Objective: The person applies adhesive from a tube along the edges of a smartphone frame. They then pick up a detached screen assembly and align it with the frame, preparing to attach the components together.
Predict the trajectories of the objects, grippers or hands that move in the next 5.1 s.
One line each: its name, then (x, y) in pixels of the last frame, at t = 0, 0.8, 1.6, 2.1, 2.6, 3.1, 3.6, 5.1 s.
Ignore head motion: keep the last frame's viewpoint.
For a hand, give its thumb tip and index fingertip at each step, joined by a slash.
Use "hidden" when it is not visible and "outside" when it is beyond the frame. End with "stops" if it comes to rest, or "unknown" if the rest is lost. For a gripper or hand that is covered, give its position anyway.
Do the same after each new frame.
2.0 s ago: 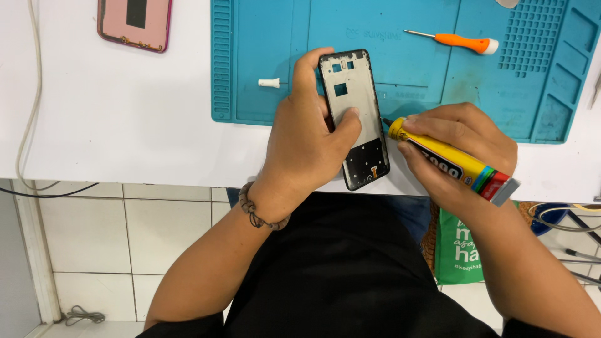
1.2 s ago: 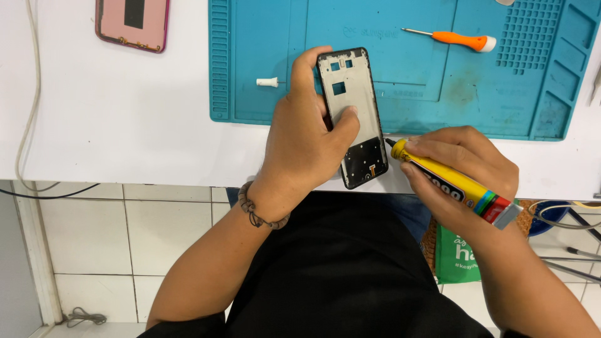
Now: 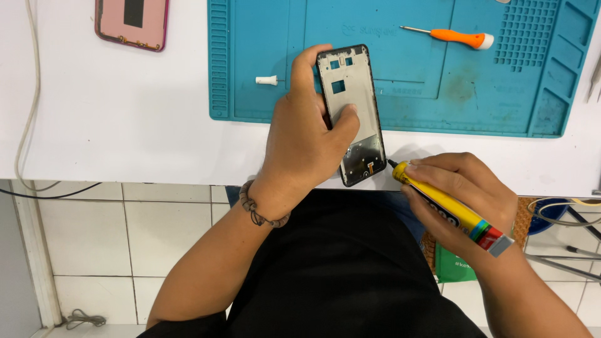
smartphone frame: (351, 115) (353, 116) (342, 32) (341, 37) stops
yellow T-7000 adhesive tube: (451, 207) (478, 192) (483, 88) (469, 81) stops
left hand: (348, 109)/(329, 51) (349, 112)/(330, 50) (340, 32)/outside (338, 35)/outside (337, 35)/outside (336, 35)/outside stops
right hand: (401, 186)/(409, 169) (415, 185)/(417, 170) (411, 100)/(440, 80) (399, 97)/(437, 75) (398, 95)/(436, 77) (401, 92)/(437, 75) (405, 90)/(438, 75) (407, 82)/(438, 76)

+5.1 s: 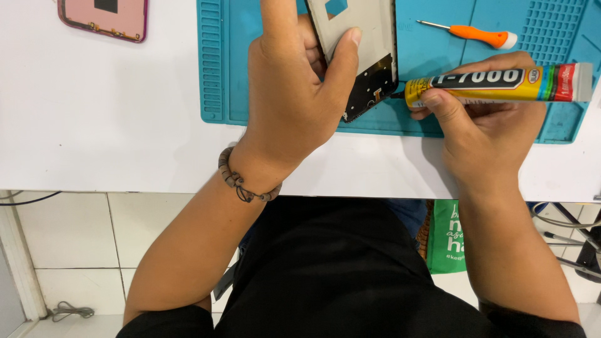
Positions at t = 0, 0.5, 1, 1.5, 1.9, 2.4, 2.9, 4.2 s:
smartphone frame: (355, 35) (355, 34) (355, 35) (354, 33) (354, 34) (356, 37) (361, 35) (394, 94)
yellow T-7000 adhesive tube: (493, 86) (499, 87) (503, 88) (547, 100) (535, 120) (473, 152) (501, 142) outside
left hand: (348, 32)/outside (348, 31)/outside (349, 31)/outside (348, 31)/outside (349, 32)/outside (351, 34)/outside (353, 44)/outside (322, 60)/(343, 10)
right hand: (424, 84)/(459, 79) (432, 82)/(466, 78) (436, 77)/(461, 85) (509, 85)/(540, 79) (486, 111)/(532, 96) (413, 146)/(442, 122) (462, 139)/(473, 113) outside

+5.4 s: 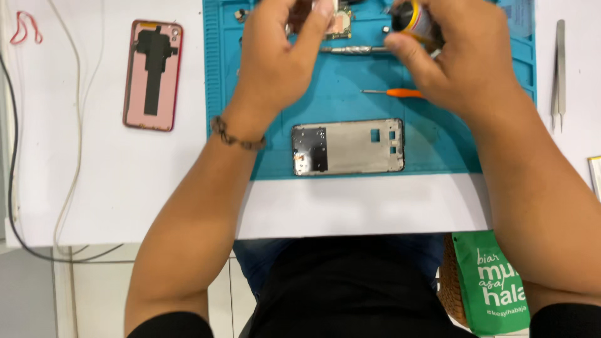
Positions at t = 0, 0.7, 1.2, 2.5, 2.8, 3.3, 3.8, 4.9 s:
yellow T-7000 adhesive tube: (423, 21) (408, 59) (408, 59) (389, 71) (383, 72) (387, 83) outside outside
small white tube cap: hidden (348, 45) (349, 46) (353, 59) (352, 59) (362, 71) outside outside
phone screen assembly with flex cable: hidden outside outside outside outside outside outside (367, 13)
left hand: (327, 11)/(336, 23) (345, 44)/(351, 50) (345, 45)/(354, 49) (355, 58)/(350, 67) (359, 57)/(349, 77) (360, 61)/(339, 85) (325, 22)/outside (334, 29)/(366, 20)
right hand: (388, 45)/(400, 18) (373, 71)/(378, 41) (372, 72)/(379, 44) (354, 83)/(378, 39) (356, 89)/(374, 53) (359, 100)/(376, 68) (480, 1)/outside outside

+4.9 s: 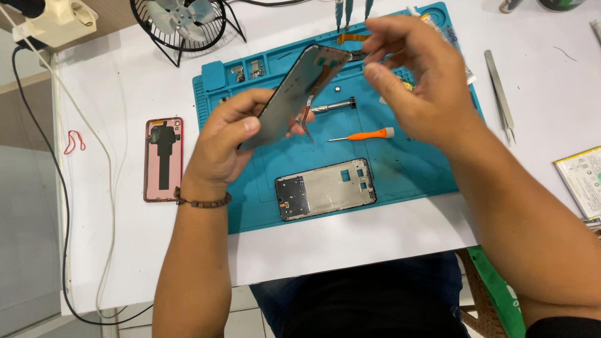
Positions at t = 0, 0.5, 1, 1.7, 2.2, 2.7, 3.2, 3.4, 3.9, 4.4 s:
phone screen assembly with flex cable: (293, 98) (311, 100) (313, 102) (313, 110) (312, 109) (306, 88) (300, 98) (300, 99) (297, 101) (308, 79)
left hand: (261, 121)/(293, 103) (270, 109)/(291, 108) (273, 108)/(281, 104) (276, 113)/(286, 112) (274, 111)/(284, 106) (256, 106)/(263, 89) (243, 107)/(254, 119) (241, 106)/(251, 125) (228, 103)/(235, 137) (248, 105)/(269, 118)
right hand: (373, 65)/(369, 26) (359, 89)/(352, 88) (368, 96)/(353, 79) (366, 82)/(361, 81) (370, 67)/(364, 80) (371, 62)/(365, 62) (353, 76)/(351, 76) (353, 77)/(351, 77) (354, 78)/(351, 77) (362, 65)/(361, 65)

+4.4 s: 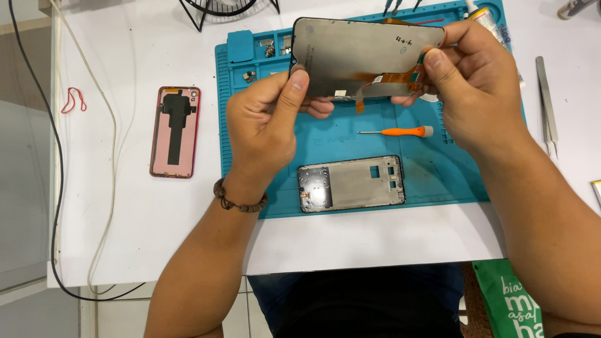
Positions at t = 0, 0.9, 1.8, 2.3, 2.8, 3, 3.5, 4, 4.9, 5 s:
phone screen assembly with flex cable: (366, 59) (359, 56) (342, 87) (347, 87) (347, 88) (344, 91) (348, 90) (356, 89) stops
left hand: (303, 80)/(318, 98) (293, 77)/(304, 75) (285, 75)/(288, 65) (304, 84)/(297, 79) (301, 85)/(299, 81) (300, 88)/(300, 83) (306, 92)/(305, 89) (306, 95)/(310, 92) stops
right hand: (427, 52)/(425, 52) (423, 60)/(420, 59) (410, 89)/(407, 81) (413, 82)/(407, 75) (406, 88)/(400, 82) (403, 89)/(398, 83) (407, 86)/(400, 80) (412, 81)/(402, 78) stops

